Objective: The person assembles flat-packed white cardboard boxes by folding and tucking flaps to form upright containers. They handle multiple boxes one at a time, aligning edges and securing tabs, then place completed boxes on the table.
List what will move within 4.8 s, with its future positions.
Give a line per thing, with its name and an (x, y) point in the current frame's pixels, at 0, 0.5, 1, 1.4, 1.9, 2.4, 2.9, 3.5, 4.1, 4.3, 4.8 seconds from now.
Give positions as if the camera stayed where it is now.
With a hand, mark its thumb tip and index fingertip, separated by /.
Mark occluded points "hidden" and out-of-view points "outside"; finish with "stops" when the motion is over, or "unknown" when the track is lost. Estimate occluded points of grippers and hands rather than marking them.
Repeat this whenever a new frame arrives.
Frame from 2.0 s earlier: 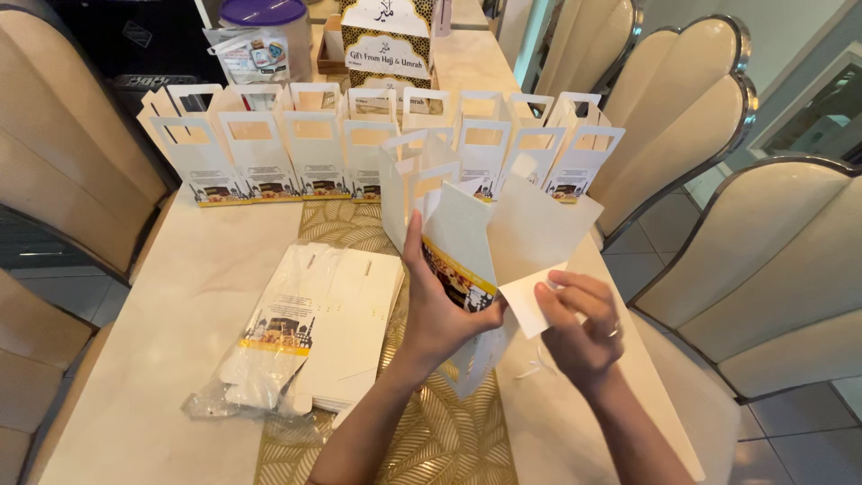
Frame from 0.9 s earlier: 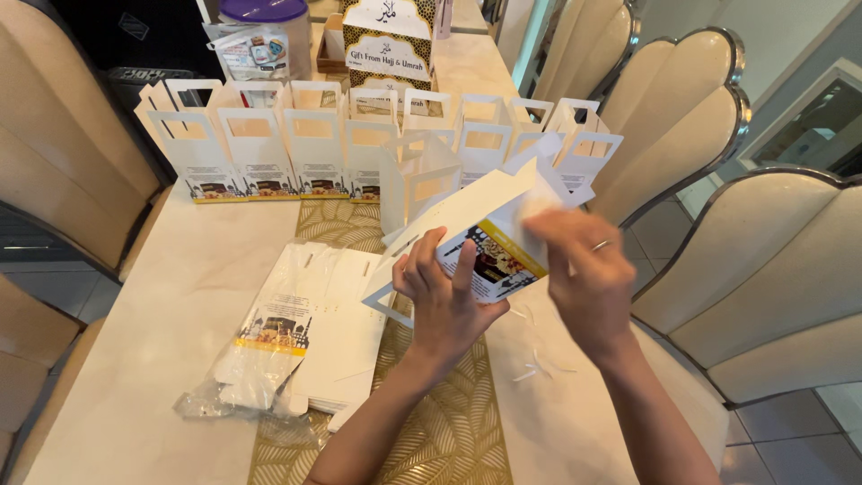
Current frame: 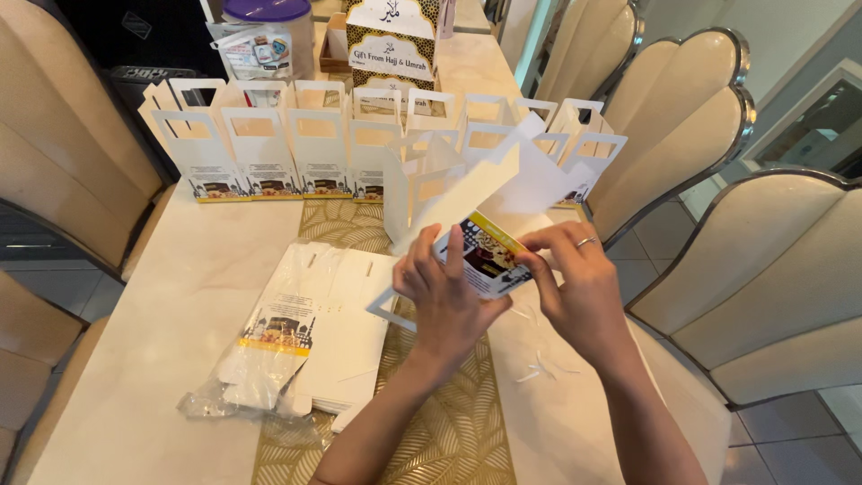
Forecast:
white cardboard gift box: (474, 232) (484, 231) (560, 262) (532, 253) (519, 235) (509, 230) (498, 229) (491, 237) (500, 233) (496, 238) (503, 227)
left hand: (506, 294)/(453, 234) (509, 294)/(464, 234) (562, 352)/(508, 255) (530, 327)/(443, 209) (528, 295)/(462, 257) (526, 296)/(473, 268) (524, 288)/(475, 256) (520, 290)/(500, 268) (520, 293)/(466, 252) (523, 309)/(500, 271) (513, 289)/(478, 239)
right hand: (522, 256)/(527, 246) (534, 261)/(543, 262) (544, 248)/(548, 241) (578, 284)/(575, 279) (563, 253)/(562, 250) (552, 256)/(547, 249) (515, 271)/(520, 262) (510, 274)/(515, 260) (516, 276)/(527, 268) (530, 304)/(522, 250) (537, 280)/(564, 280)

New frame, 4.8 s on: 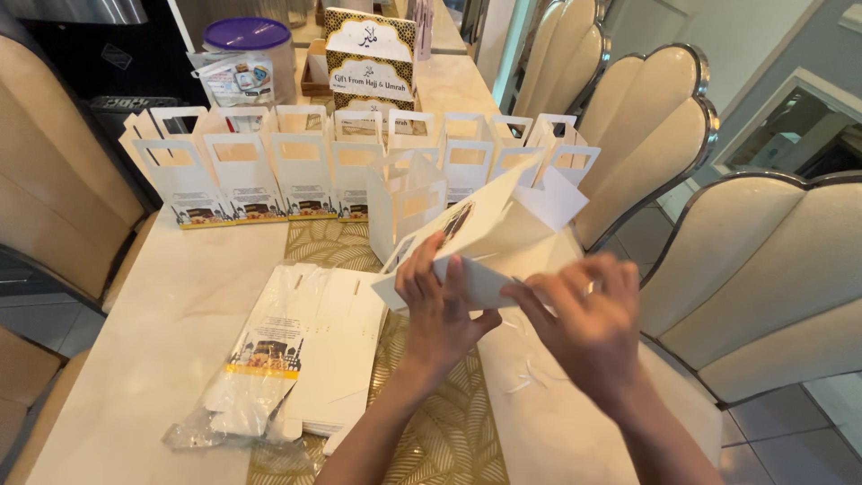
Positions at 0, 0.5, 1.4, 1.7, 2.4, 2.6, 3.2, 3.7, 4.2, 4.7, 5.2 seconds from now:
white cardboard gift box: (478, 242) (519, 267) (512, 282) (541, 317) (548, 289) (527, 276) (495, 320) (474, 322) (476, 335) stops
left hand: (494, 302)/(452, 257) (490, 334)/(468, 274) (474, 341)/(413, 221) (467, 379)/(469, 250) (526, 381)/(461, 270) (491, 345)/(400, 228) (471, 359)/(425, 220) (422, 304)/(413, 263) (412, 304)/(416, 292) (400, 303)/(421, 299) (403, 301)/(426, 280)
right hand: (513, 292)/(538, 290) (568, 355)/(571, 222) (613, 424)/(586, 348) (587, 270)/(592, 252) (610, 246)/(607, 255) (586, 270)/(594, 266) (569, 313)/(532, 293) (523, 325)/(522, 297) (507, 328)/(510, 302) (526, 331)/(525, 307) (545, 308)/(548, 305)

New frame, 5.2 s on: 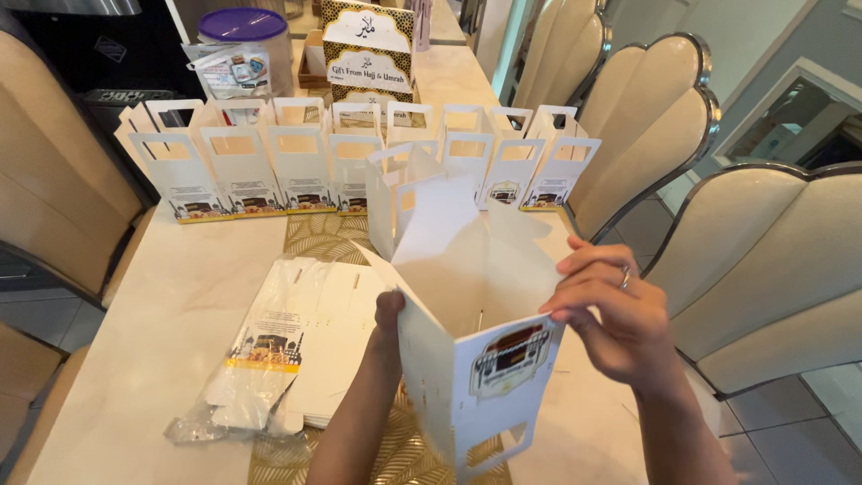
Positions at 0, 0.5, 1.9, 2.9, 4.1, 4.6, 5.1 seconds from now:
white cardboard gift box: (478, 337) (471, 347) (503, 315) (531, 341) (488, 259) (488, 253) (492, 245)
left hand: (403, 298)/(426, 276) (430, 347)/(455, 232) (453, 333)/(435, 226) (452, 362)/(467, 240) (487, 317)/(430, 235) (511, 310)/(463, 267) (503, 302)/(456, 261)
right hand: (547, 307)/(550, 305) (537, 433)/(481, 345) (566, 336)/(539, 325) (613, 285)/(605, 273) (536, 322)/(526, 312) (498, 322)/(501, 307) (532, 290)/(533, 285)

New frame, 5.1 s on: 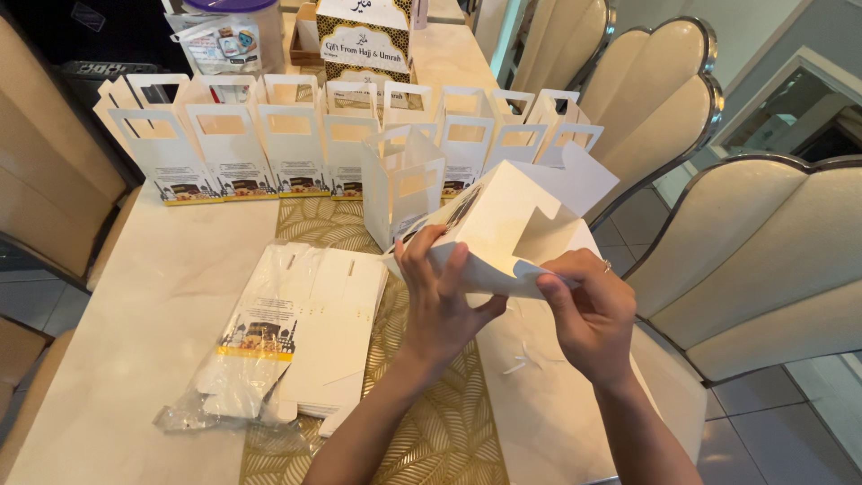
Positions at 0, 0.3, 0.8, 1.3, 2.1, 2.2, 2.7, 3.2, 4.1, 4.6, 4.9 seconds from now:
white cardboard gift box: (496, 232) (470, 226) (483, 230) (480, 236) (474, 237) (474, 237) (501, 232) (487, 255) (503, 283) (515, 283) (504, 265)
left hand: (505, 290)/(460, 249) (498, 284)/(454, 256) (510, 295)/(466, 293) (501, 290)/(475, 298) (503, 291)/(464, 306) (504, 289)/(468, 299) (505, 297)/(454, 262) (495, 312)/(458, 263) (487, 339)/(468, 277) (497, 354)/(476, 296) (493, 326)/(463, 264)
right hand: (537, 278)/(537, 273) (516, 296)/(510, 271) (529, 267)/(531, 245) (517, 268)/(532, 253) (521, 284)/(526, 256) (518, 283)/(526, 247) (583, 234)/(646, 175) (556, 272)/(529, 240) (568, 332)/(525, 282) (549, 296)/(555, 246) (587, 334)/(565, 302)

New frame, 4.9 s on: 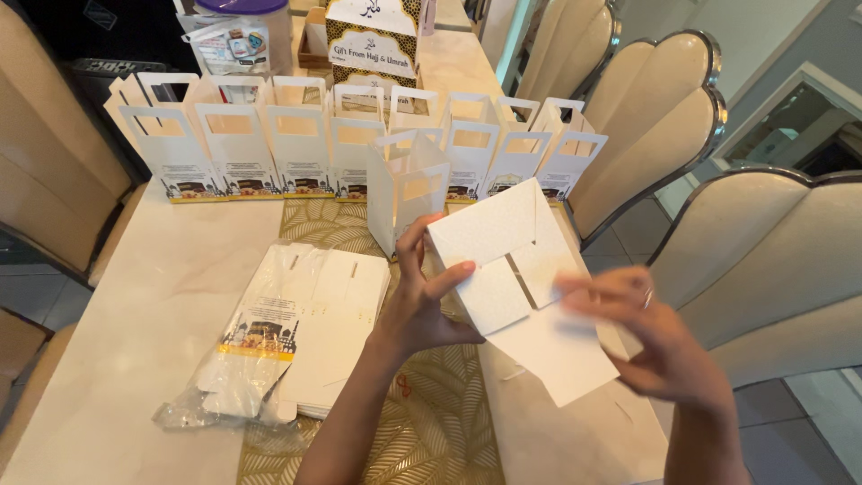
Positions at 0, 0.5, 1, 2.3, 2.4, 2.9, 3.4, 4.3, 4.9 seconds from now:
white cardboard gift box: (509, 267) (507, 267) (488, 276) (436, 369) (436, 362) (448, 367) (429, 355) (426, 353) (436, 322)
left hand: (496, 328)/(469, 265) (487, 340)/(486, 269) (480, 341)/(510, 273) (480, 308)/(480, 294) (479, 308)/(485, 284) (478, 304)/(485, 266) (487, 310)/(490, 276) (486, 313)/(498, 276) (432, 263)/(429, 243)
right hand: (591, 338)/(570, 305) (564, 295)/(571, 263) (552, 282)/(549, 264) (489, 294)/(488, 272) (498, 281)/(495, 270) (487, 289)/(492, 271) (503, 281)/(503, 268) (514, 286)/(517, 278) (493, 340)/(483, 329)

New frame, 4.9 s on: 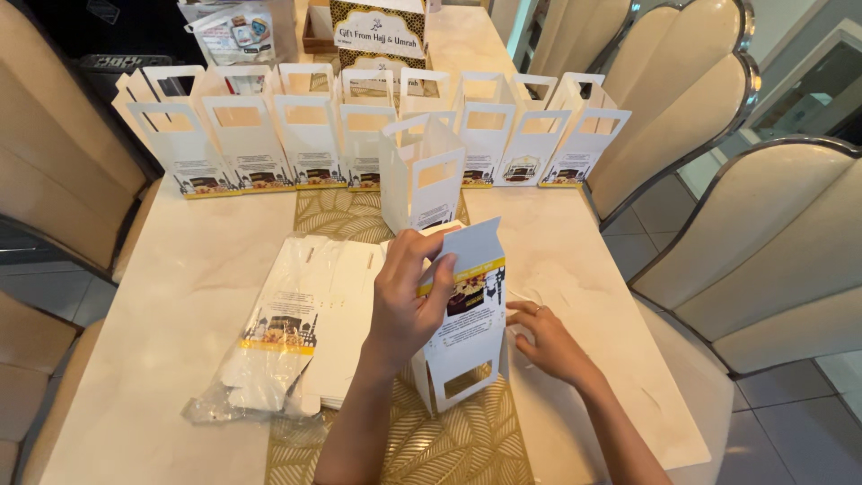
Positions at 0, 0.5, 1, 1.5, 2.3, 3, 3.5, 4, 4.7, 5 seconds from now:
white cardboard gift box: (458, 321) (477, 336) (514, 250) (503, 236) (490, 230) (519, 252) (540, 270) (542, 298) (506, 265) (508, 200)
left hand: (452, 258)/(447, 238) (507, 296)/(497, 244) (498, 321)/(449, 198) (514, 313)/(475, 238) (508, 307)/(494, 261) (521, 335)/(476, 241) (520, 356)/(505, 248) (515, 338)/(493, 239) (445, 234)/(437, 218) (468, 229)/(460, 208)
right hand: (516, 330)/(505, 320) (543, 280)/(537, 282) (584, 276)/(574, 286) (568, 270)/(584, 296) (548, 279)/(567, 284) (563, 290)/(570, 272) (546, 326)/(553, 325) (639, 290)/(636, 293) (542, 273)/(545, 233) (524, 236)/(526, 224)

